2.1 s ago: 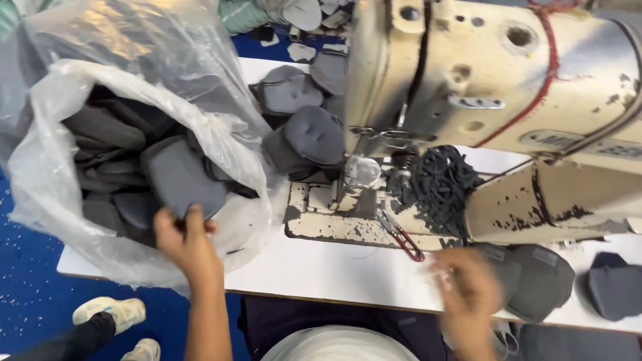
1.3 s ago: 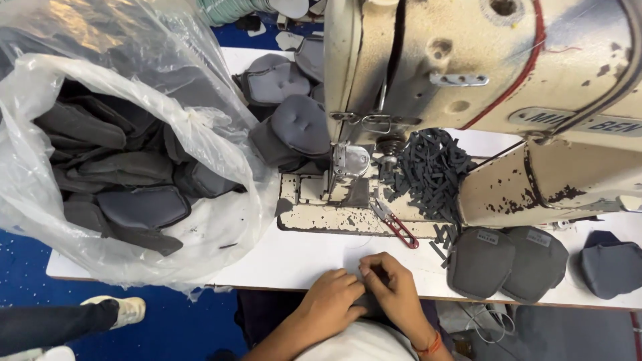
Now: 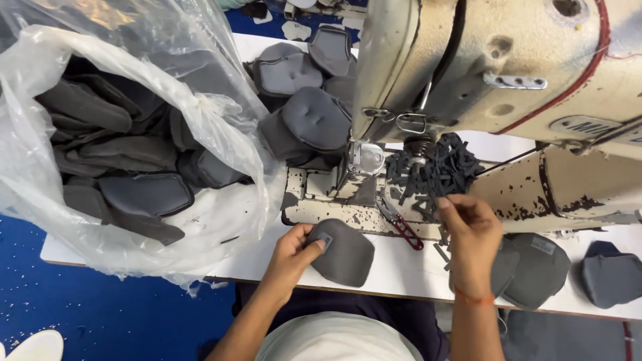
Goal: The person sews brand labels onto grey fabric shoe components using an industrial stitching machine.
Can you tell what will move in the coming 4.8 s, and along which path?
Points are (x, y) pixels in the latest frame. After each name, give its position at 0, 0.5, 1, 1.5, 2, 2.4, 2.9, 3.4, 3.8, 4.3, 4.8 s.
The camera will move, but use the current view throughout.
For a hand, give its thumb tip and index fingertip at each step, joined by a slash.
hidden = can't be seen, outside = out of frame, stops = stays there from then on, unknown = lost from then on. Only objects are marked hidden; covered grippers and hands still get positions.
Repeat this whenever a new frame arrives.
grey padded shoe tongue with label: (342, 252) (375, 240) (379, 231) (384, 256) (395, 276) (394, 277) (396, 274) (393, 286) (386, 278) (361, 171) (365, 155)
short dark fabric strip: (438, 205) (404, 227) hidden hidden hidden hidden hidden hidden hidden hidden hidden
left hand: (323, 242)/(327, 233) (361, 242)/(360, 229) (380, 260)/(378, 234) (362, 254)/(366, 241) (371, 271)/(372, 267) (373, 270)/(374, 265) (371, 284)/(379, 242) (374, 287)/(376, 273) (366, 278)/(364, 274) (348, 159)/(351, 162) (349, 147)/(352, 150)
right hand: (441, 203)/(443, 201) (420, 236)/(422, 231) (384, 254)/(389, 248) (422, 232)/(436, 194) (393, 269)/(398, 244) (390, 277)/(394, 245) (392, 277)/(401, 248) (389, 289)/(395, 259) (384, 285)/(389, 249) (371, 163)/(375, 148) (368, 186)/(382, 151)

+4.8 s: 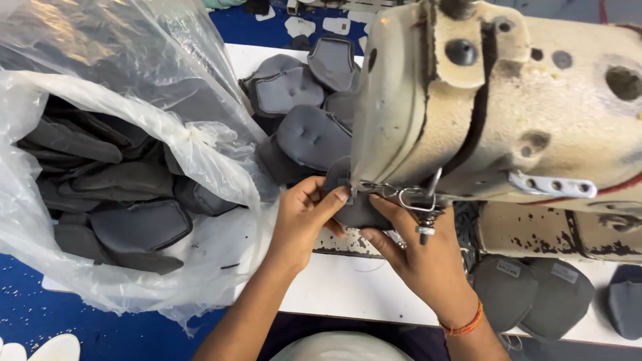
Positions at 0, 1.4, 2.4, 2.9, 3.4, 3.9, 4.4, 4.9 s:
grey padded shoe tongue with label: (359, 199) (372, 199) (373, 190) (374, 193) (373, 212) (361, 213) (369, 214) (368, 212)
left hand: (342, 189)/(346, 189) (346, 188)/(346, 198) (345, 196)/(345, 194) (357, 203)/(353, 190) (357, 234)/(350, 206) (335, 240)/(316, 214) (338, 233)/(337, 225) (358, 227)/(356, 215)
right hand: (363, 235)/(377, 198) (591, 268)/(638, 280) unknown

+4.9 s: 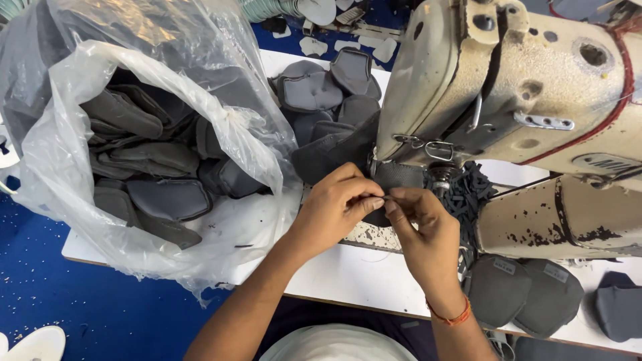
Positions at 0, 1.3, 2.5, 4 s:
grey padded shoe tongue with label: (389, 191) (387, 186) (383, 191) (368, 163)
left hand: (381, 202)/(379, 191) (379, 194)/(378, 193) (369, 192)/(353, 171) (363, 173)/(353, 156)
right hand: (389, 206)/(393, 194) (383, 206)/(387, 198) (395, 197)/(399, 195) (387, 196)/(396, 176)

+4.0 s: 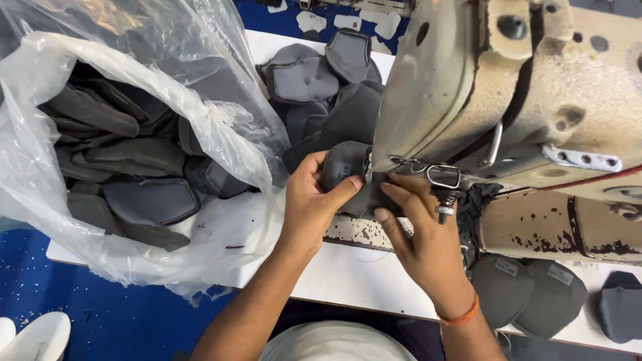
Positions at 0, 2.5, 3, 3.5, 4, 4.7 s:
grey padded shoe tongue with label: (361, 180) (341, 153) stops
grey padded shoe tongue with label: hidden hidden hidden (240, 207) (372, 286) (363, 264)
dimpled blue-grey shoe tongue: (346, 122) (310, 92) (350, 105) stops
left hand: (357, 180)/(346, 159) (311, 95)/(292, 97) (232, 165)/(230, 152) (248, 222)/(231, 233) (363, 279)/(353, 252) (343, 260)/(348, 249)

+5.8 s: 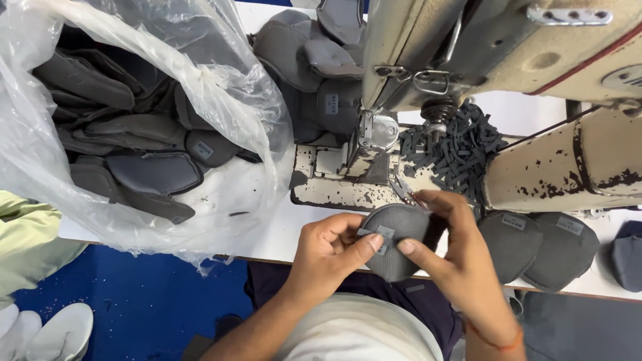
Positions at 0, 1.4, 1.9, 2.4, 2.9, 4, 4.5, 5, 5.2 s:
grey padded shoe tongue with label: (399, 241) (399, 235) (371, 148) (369, 135) (368, 144) (386, 144) (384, 141) (390, 157) (377, 153)
left hand: (377, 242)/(381, 230) (372, 227)/(376, 225) (354, 132)/(359, 135) (357, 130)/(361, 136) (354, 132)/(357, 139) (356, 133)/(358, 139) (363, 148)/(360, 140) (366, 176)/(341, 141) (354, 168)/(338, 145)
right hand: (400, 240)/(422, 204) (393, 235)/(407, 203) (378, 136)/(383, 117) (378, 160)/(380, 125) (377, 169)/(375, 132) unknown

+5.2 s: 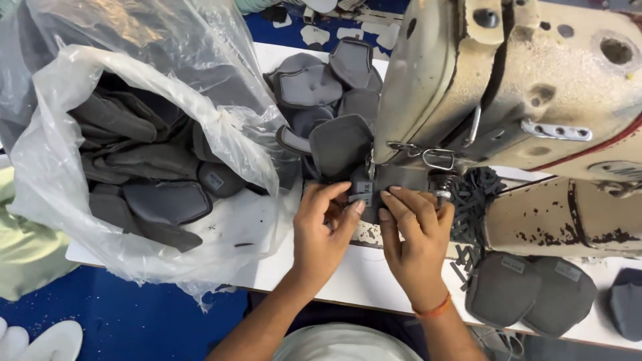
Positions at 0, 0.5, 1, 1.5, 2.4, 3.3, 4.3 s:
grey padded shoe tongue with label: (386, 194) (385, 186) (390, 187) (390, 188) (381, 192) (371, 193) (355, 179)
left hand: (363, 207)/(349, 185) (366, 199)/(362, 195) (374, 202)/(374, 197) (374, 201)/(375, 194) (359, 193)/(350, 178) (362, 189)/(353, 169) (354, 178)/(343, 154)
right hand: (382, 213)/(387, 195) (364, 206)/(371, 187) (387, 207)/(396, 203) (380, 203)/(385, 199) (388, 196)/(390, 201) (383, 190)/(409, 183) (363, 214)/(370, 181)

